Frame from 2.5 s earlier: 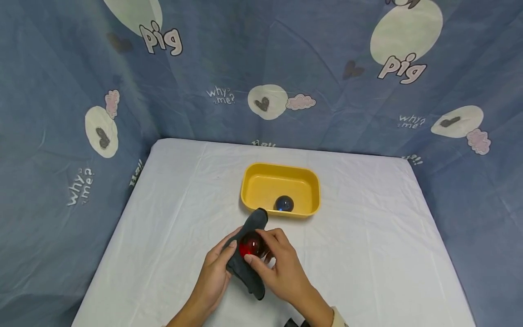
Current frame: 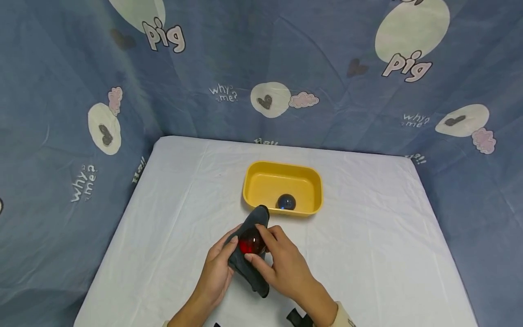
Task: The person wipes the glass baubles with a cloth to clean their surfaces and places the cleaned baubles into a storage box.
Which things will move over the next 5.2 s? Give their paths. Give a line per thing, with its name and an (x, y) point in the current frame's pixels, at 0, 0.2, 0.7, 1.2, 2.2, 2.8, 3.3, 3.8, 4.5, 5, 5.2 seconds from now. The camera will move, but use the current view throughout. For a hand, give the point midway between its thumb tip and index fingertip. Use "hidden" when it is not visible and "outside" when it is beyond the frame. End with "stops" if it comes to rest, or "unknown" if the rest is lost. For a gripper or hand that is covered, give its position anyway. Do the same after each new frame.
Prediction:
red glass bauble: (252, 242) (255, 245) (251, 244) (253, 251) (270, 219) (282, 197) (283, 183) (277, 186) (274, 190) stops
dark gray cloth: (243, 256) (244, 259) (240, 255) (244, 265) (243, 252) (237, 251) (234, 251) stops
left hand: (235, 228) (236, 229) (232, 229) (235, 233) (225, 231) (218, 232) (215, 232) stops
right hand: (242, 241) (244, 240) (240, 242) (243, 245) (265, 215) (277, 194) (277, 181) (269, 183) (264, 191) stops

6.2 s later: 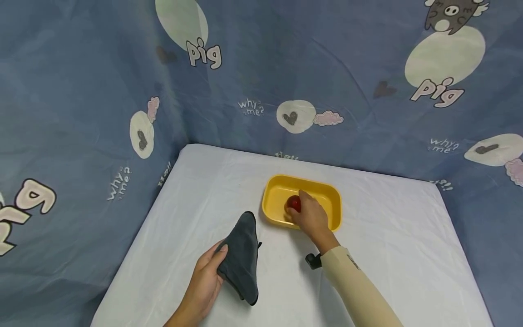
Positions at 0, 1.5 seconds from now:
dark gray cloth: (241, 257) (225, 264)
left hand: (223, 238) (239, 270)
right hand: (285, 201) (320, 205)

